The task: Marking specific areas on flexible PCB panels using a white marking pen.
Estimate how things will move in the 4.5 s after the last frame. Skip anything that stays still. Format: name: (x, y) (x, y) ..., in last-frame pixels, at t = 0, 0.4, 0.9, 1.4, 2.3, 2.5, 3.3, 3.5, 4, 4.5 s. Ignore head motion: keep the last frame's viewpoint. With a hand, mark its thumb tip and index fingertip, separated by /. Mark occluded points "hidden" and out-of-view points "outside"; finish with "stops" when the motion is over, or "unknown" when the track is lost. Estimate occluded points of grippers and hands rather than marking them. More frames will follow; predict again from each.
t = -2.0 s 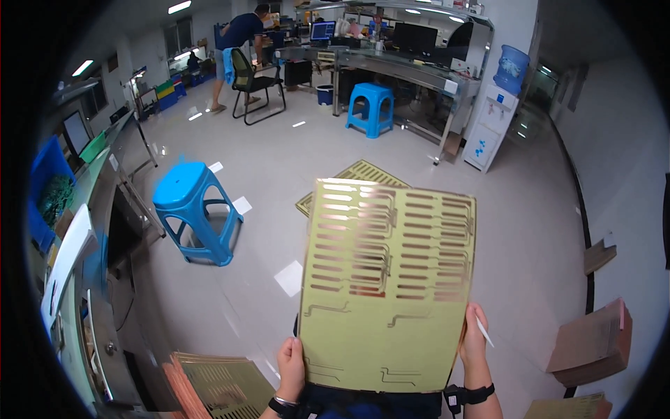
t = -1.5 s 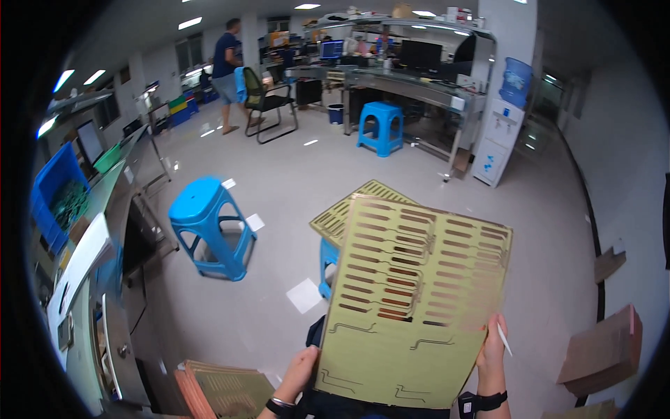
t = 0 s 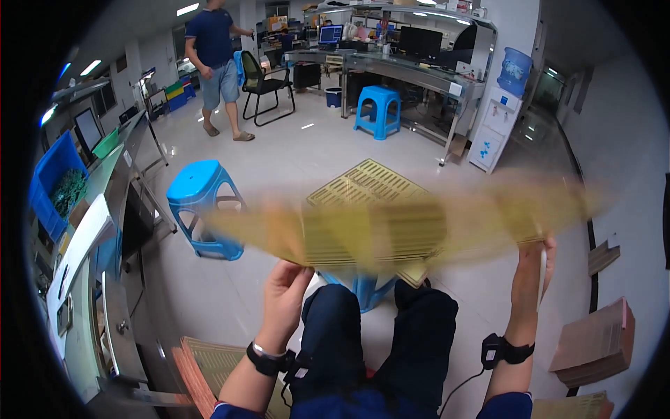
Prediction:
green PCB panel with copper traces: (403, 228) (403, 265) (394, 276) (397, 280) (387, 284) stops
white pen with pointed tip: (542, 274) (500, 309) (478, 305) (480, 318) (434, 350) (434, 349) (432, 345) (432, 346) (424, 345) (423, 345)
left hand: (311, 271)/(315, 263) (322, 277)/(325, 263) (322, 325)/(332, 326) (317, 323)/(325, 327) (311, 315)/(315, 329) stops
right hand: (534, 245)/(530, 235) (489, 282)/(474, 270) (465, 295)/(464, 284) (470, 304)/(468, 293) (422, 344)/(423, 335) (422, 344)/(423, 335) (420, 338)/(420, 329) (421, 338)/(420, 329) (412, 339)/(411, 331) (411, 339)/(410, 331)

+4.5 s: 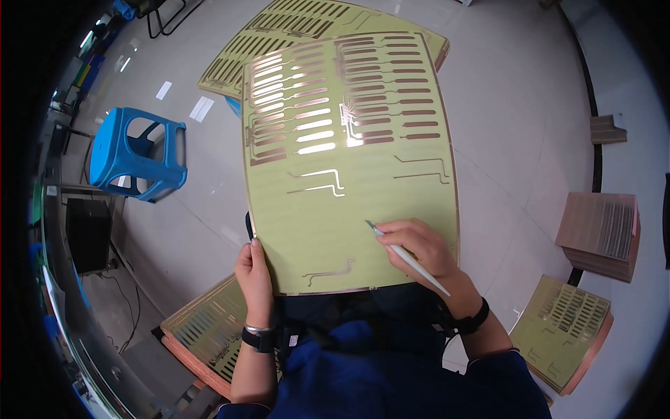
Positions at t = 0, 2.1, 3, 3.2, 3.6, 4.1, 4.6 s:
white pen with pointed tip: (409, 259) (407, 228) (410, 223) (411, 221) (430, 221) stops
right hand: (391, 247)/(385, 240) (388, 213)/(385, 205) (393, 202)/(390, 195) (393, 203)/(390, 194) (410, 203)/(409, 194) stops

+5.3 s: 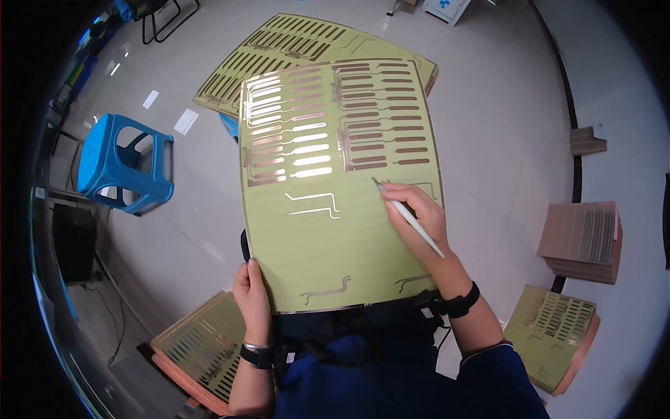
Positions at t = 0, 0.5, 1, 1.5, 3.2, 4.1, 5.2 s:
white pen with pointed tip: (409, 218) (400, 249) (398, 244) (473, 259) hidden (500, 283) (379, 195)
left hand: (250, 260)/(261, 278) (253, 259)/(265, 276) (253, 260)/(262, 280) (245, 292)/(252, 303) outside outside (251, 265)/(248, 257)
right hand: (390, 205)/(387, 195) (378, 240)/(372, 234) (378, 236)/(371, 228) (459, 245)/(452, 239) (454, 360)/(447, 365) (489, 304)/(469, 309) (362, 195)/(350, 185)

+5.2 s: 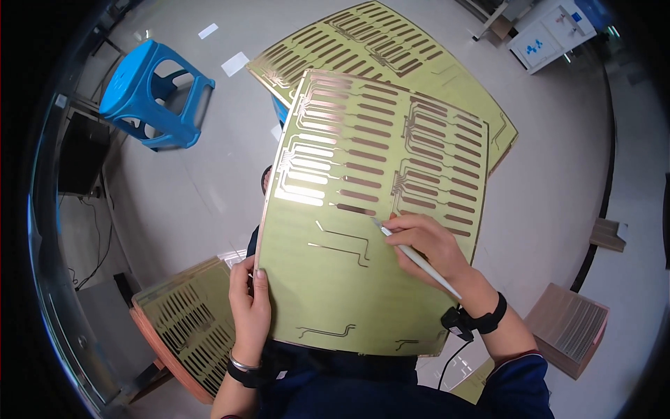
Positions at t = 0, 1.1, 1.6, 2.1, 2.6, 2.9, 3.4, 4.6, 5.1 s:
green PCB panel with copper traces: (379, 212) (374, 215) (375, 213) (375, 213) (372, 212) (367, 208) (370, 202) (366, 167) (366, 167)
white pen with pointed tip: (417, 259) (408, 275) (408, 274) (408, 273) (524, 290) (462, 319) (467, 321) (424, 345) (428, 343)
left hand: (261, 270)/(260, 259) (257, 266)/(257, 258) (258, 266)/(258, 258) (258, 267)/(257, 258) (239, 275)/(251, 272) (242, 263)/(260, 269) (237, 249)/(255, 254) (233, 218)/(245, 226) (234, 218)/(247, 226)
right hand: (399, 249)/(393, 239) (386, 264)/(380, 261) (386, 264)/(379, 261) (387, 265)/(381, 262) (502, 264)/(495, 251) (460, 299)/(450, 294) (464, 303)/(455, 296) (409, 334)/(411, 332) (410, 331)/(417, 329)

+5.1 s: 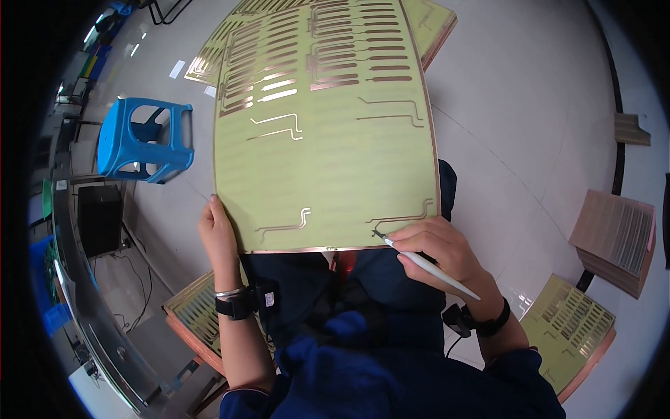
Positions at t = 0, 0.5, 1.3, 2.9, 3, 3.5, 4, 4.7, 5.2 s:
green PCB panel with copper traces: (317, 108) (318, 107) (317, 107) hidden (317, 107) (317, 108) (316, 110) (314, 102) (330, 151)
white pen with pointed tip: (426, 265) (425, 263) (430, 257) (431, 252) (433, 253) (361, 251) (375, 254) (466, 213) (483, 219)
right hand: (403, 255)/(403, 249) (403, 253)/(403, 247) (404, 245)/(406, 235) (404, 242)/(405, 232) (404, 242)/(406, 232) (353, 244)/(338, 227) (363, 253)/(345, 237) (453, 190)/(451, 169) (475, 187)/(475, 156)

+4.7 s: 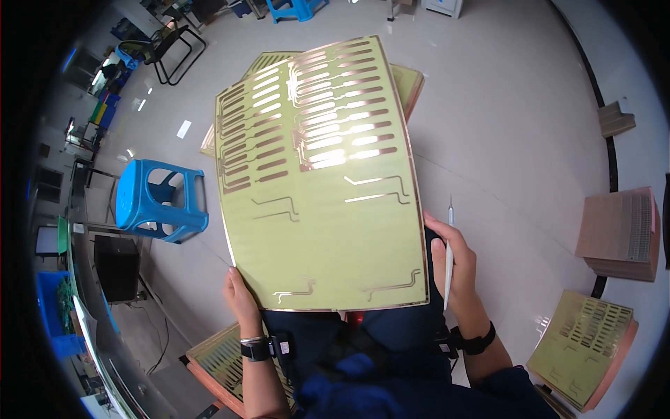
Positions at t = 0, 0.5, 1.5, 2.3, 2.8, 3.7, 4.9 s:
green PCB panel with copper traces: (312, 178) (329, 220) (309, 193) (284, 181) (306, 228) (319, 247) (310, 235)
white pen with pointed tip: (449, 257) (463, 259) (488, 261) (462, 323) (542, 279) (377, 280) (355, 278)
left hand: (230, 269)/(248, 274) (240, 297)/(256, 306) (252, 317)/(245, 280) (238, 309)/(251, 271) (223, 266)/(239, 253) (266, 313)/(277, 318) (245, 298)/(258, 302)
right hand: (435, 239)/(431, 221) (451, 233)/(449, 206) (474, 230)/(456, 208) (440, 301)/(438, 259) (544, 277)/(546, 229) (359, 273)/(349, 262) (338, 270)/(329, 260)

